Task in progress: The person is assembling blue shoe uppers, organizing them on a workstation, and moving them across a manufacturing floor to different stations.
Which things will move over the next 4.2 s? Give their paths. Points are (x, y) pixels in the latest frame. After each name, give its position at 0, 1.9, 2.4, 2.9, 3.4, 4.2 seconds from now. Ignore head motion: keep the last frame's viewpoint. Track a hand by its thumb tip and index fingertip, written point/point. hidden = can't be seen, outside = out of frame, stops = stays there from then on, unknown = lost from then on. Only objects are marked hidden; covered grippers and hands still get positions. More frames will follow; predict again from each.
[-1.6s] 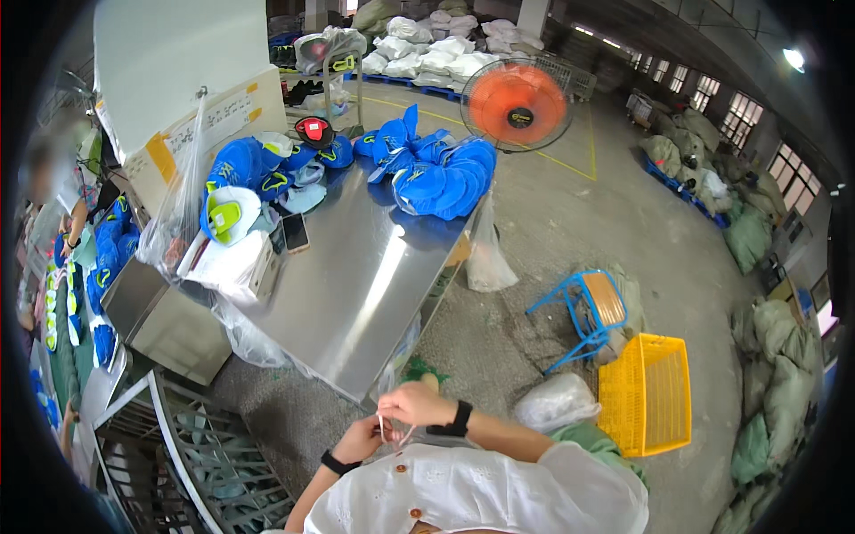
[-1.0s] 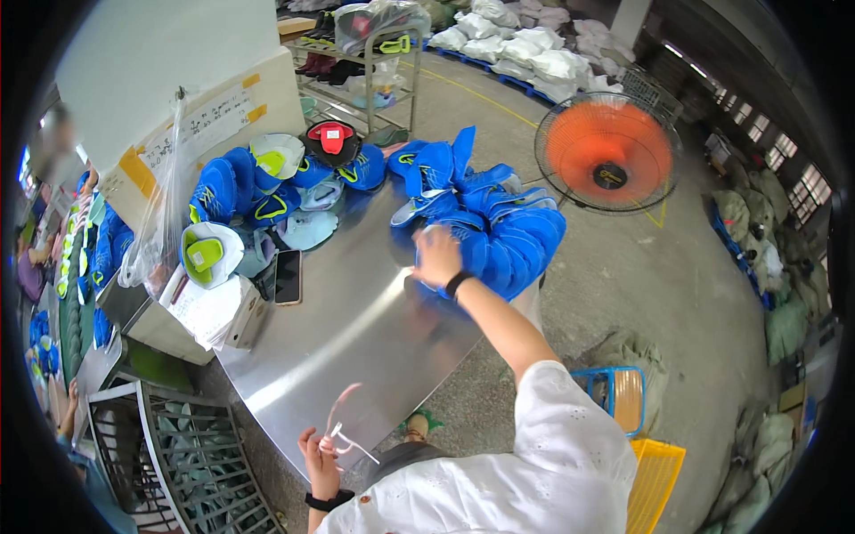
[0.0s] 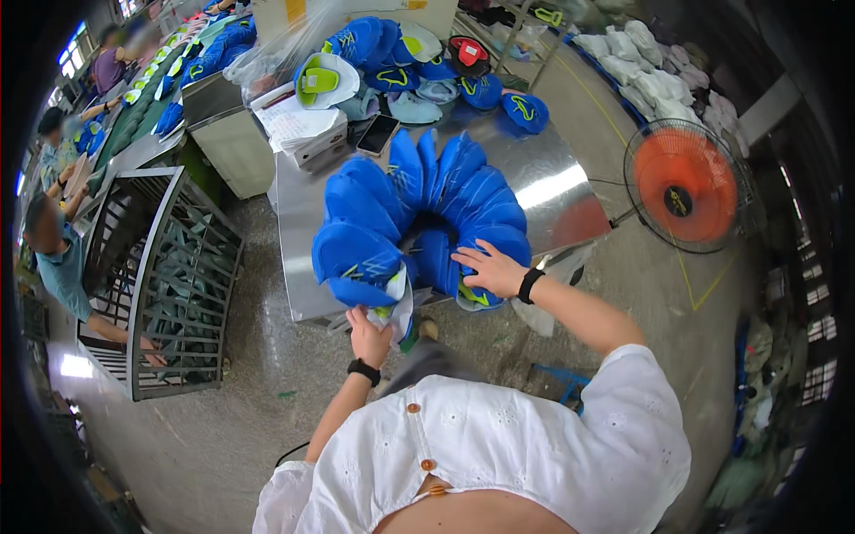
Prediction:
stack of blue shoe uppers: (481, 220) (468, 182) (474, 173) (475, 181) (474, 200) (472, 189)
stack of blue shoe uppers: (366, 220) (365, 208) (381, 174) (377, 173) (370, 190) (359, 196)
left hand: (388, 326)/(360, 299) (327, 294)/(323, 297) (365, 179)/(377, 165) (382, 153)/(385, 149) (370, 171)/(380, 168) (379, 169)/(379, 152)
right hand: (482, 282)/(472, 283) (472, 253)/(473, 243) (450, 126)/(443, 106) (482, 138)/(477, 129) (439, 160)/(440, 164) (400, 155)/(398, 159)

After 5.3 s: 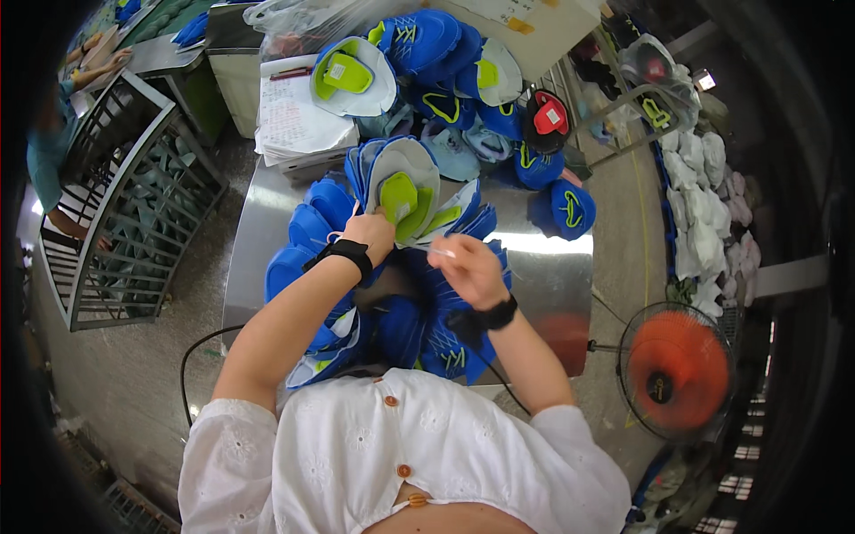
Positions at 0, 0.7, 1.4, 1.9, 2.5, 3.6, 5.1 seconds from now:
stack of blue shoe uppers: (457, 300) (457, 300) (457, 300) (457, 300) (477, 285) (485, 265) (485, 279)
stack of blue shoe uppers: (325, 240) (327, 270) (326, 235) (344, 242) (340, 223) stops
bunch of white and pink strings: hidden hidden hidden hidden (300, 279) hidden (449, 227)
white tie string: hidden hidden hidden hidden hidden (362, 381) (373, 331)
left hand: (386, 244)/(378, 236) (383, 212)/(377, 210) (378, 233)/(375, 221) (372, 219)/(367, 213) (282, 247)/(290, 232) (367, 350)/(387, 333) (481, 229)/(467, 207)
right hand: (456, 247)/(453, 261) (532, 188)/(529, 188) (385, 209)/(382, 219) (315, 407)/(325, 394) (399, 394)/(399, 360) (466, 369)/(456, 358) (512, 345)/(521, 339)

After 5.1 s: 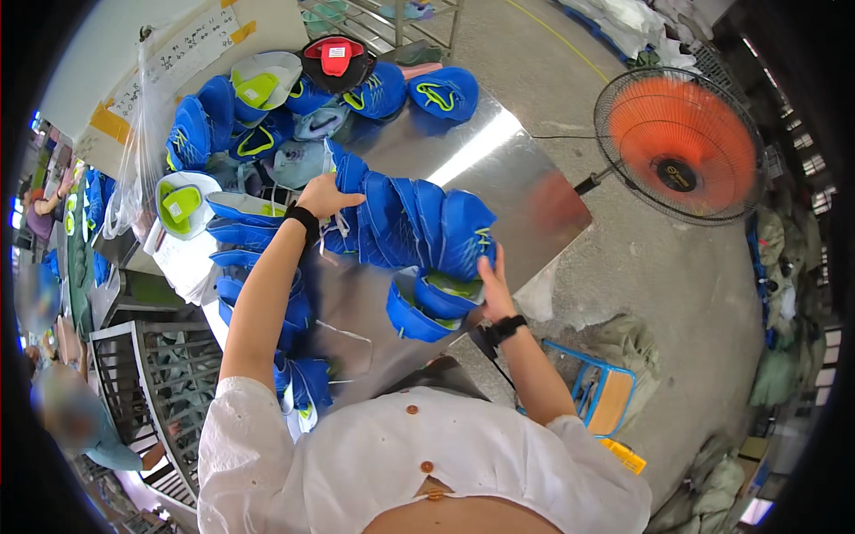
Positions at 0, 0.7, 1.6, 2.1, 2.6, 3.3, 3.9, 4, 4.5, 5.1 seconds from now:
stack of blue shoe uppers: (410, 227) (328, 248) (161, 514) (85, 394) (44, 279) (86, 209) (97, 210) (93, 216) (51, 241) hidden
bunch of white and pink strings: (337, 220) (268, 333) outside (102, 420) (60, 317) (94, 235) hidden hidden hidden hidden
left hand: (358, 198)/(339, 190) (248, 280)/(237, 258) (181, 525)/(175, 519) (97, 409)/(95, 402) (48, 304)/(48, 301) (88, 224)/(88, 226) (94, 224)/(87, 221) (91, 228)/(85, 222) (84, 229)/(83, 225) (203, 202)/(213, 194)
right hand: (481, 260)/(496, 244) (469, 279)/(507, 207) (204, 484)/(174, 462) (125, 380)/(107, 352) (67, 258)/(55, 233) (96, 211)/(102, 190) (78, 229)/(75, 214) (75, 232)/(72, 217) (65, 260)/(64, 260) (377, 445)/(386, 433)

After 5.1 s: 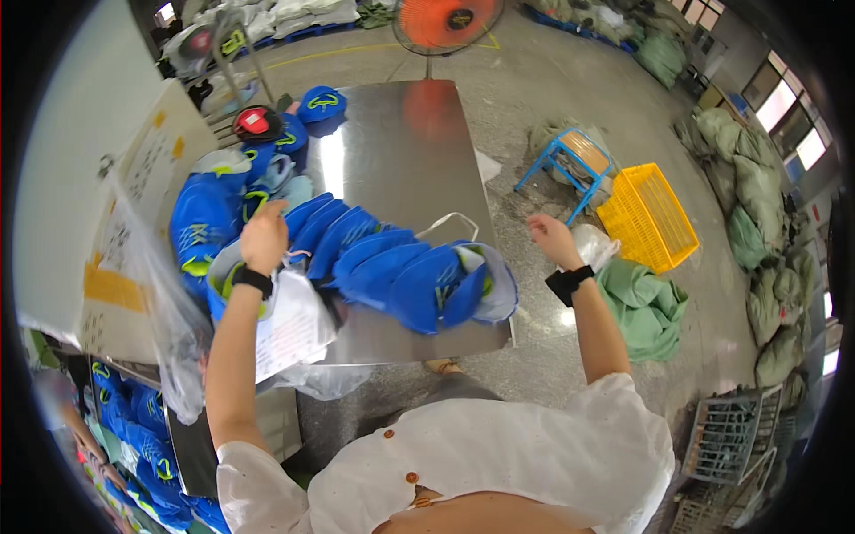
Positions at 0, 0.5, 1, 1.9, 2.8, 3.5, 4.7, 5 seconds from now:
stack of blue shoe uppers: (381, 264) (373, 281) (376, 290) (443, 412) (615, 501) outside hidden hidden
bunch of white and pink strings: hidden hidden hidden (511, 518) (655, 479) hidden hidden hidden
white tie string: (452, 220) (449, 232) (452, 250) (495, 279) hidden hidden hidden hidden
left hand: (279, 219)/(284, 204) (303, 223)/(316, 206) (310, 227)/(304, 229) outside/(456, 520) (657, 492)/(659, 492) outside unknown
right hand: (536, 233)/(528, 219) (477, 257)/(480, 256) (473, 259)/(480, 259) (491, 257)/(461, 252) outside outside unknown

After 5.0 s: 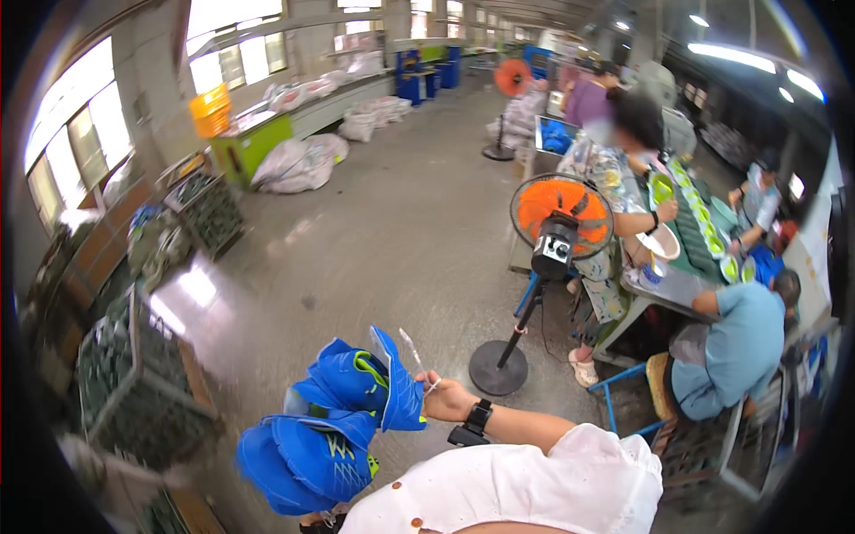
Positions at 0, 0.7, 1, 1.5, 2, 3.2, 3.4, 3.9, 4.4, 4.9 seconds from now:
stack of blue shoe uppers: (334, 425) (352, 259) (380, 213) (453, 142) (562, 95) (573, 133) (573, 133) (573, 133) (573, 133) hidden
bunch of white and pink strings: hidden (285, 269) (353, 204) (433, 140) (538, 102) (458, 151) (446, 135) (411, 130) (410, 111) (402, 92)
white tie string: (415, 358) (410, 227) (410, 201) (505, 149) (585, 111) (480, 128) (452, 121) (423, 129) (415, 109) (410, 94)
left hand: (304, 480)/(316, 474) (290, 268)/(296, 273) (339, 224)/(337, 233) (440, 131)/(442, 134) (545, 93)/(545, 98) (465, 153)/(471, 156) (445, 144)/(445, 148) (415, 115)/(417, 116) (413, 103)/(410, 103) (402, 88)/(404, 90)
right hand: (432, 372)/(418, 381) (395, 246)/(387, 250) (409, 208)/(403, 212) (490, 152)/(487, 156) (573, 118)/(577, 119) (461, 123)/(463, 124) (453, 124)/(452, 126) (430, 143)/(433, 145) (417, 115)/(417, 117) (415, 96)/(415, 98)

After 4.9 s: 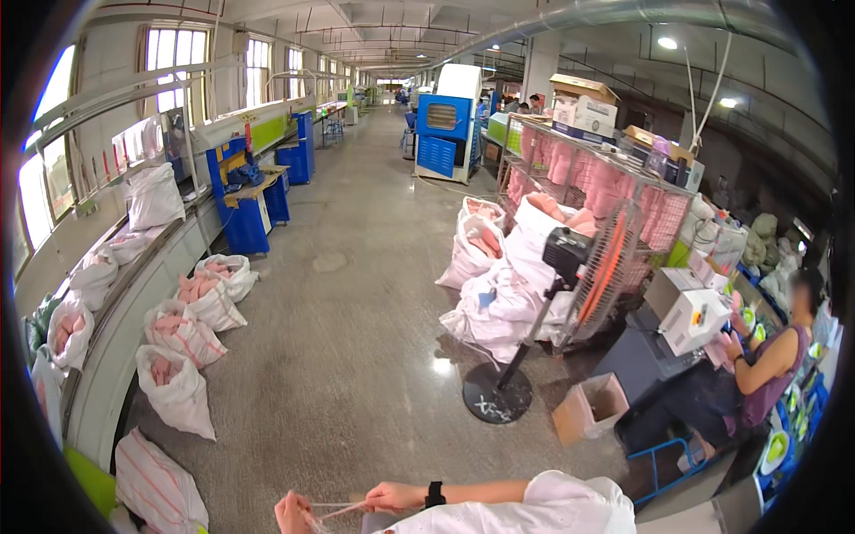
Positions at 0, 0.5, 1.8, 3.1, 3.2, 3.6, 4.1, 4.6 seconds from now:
bunch of white and pink strings: (310, 515) (273, 356) (320, 195) (343, 149) (339, 146) (336, 141) (351, 131) (350, 125)
white tie string: (341, 507) (297, 352) hidden hidden hidden hidden hidden hidden
left hand: (291, 492)/(309, 505) (268, 336)/(273, 346) (322, 184)/(323, 189) (342, 150)/(341, 150) (338, 149)/(336, 148) (335, 143)/(334, 143) (350, 131)/(350, 133) (349, 126)/(349, 127)
right hand: (367, 504)/(372, 512) (322, 357)/(324, 364) (327, 196)/(326, 201) (344, 148)/(346, 150) (342, 145)/(343, 147) (341, 140)/(341, 141) (352, 130)/(352, 131) (349, 125)/(349, 125)

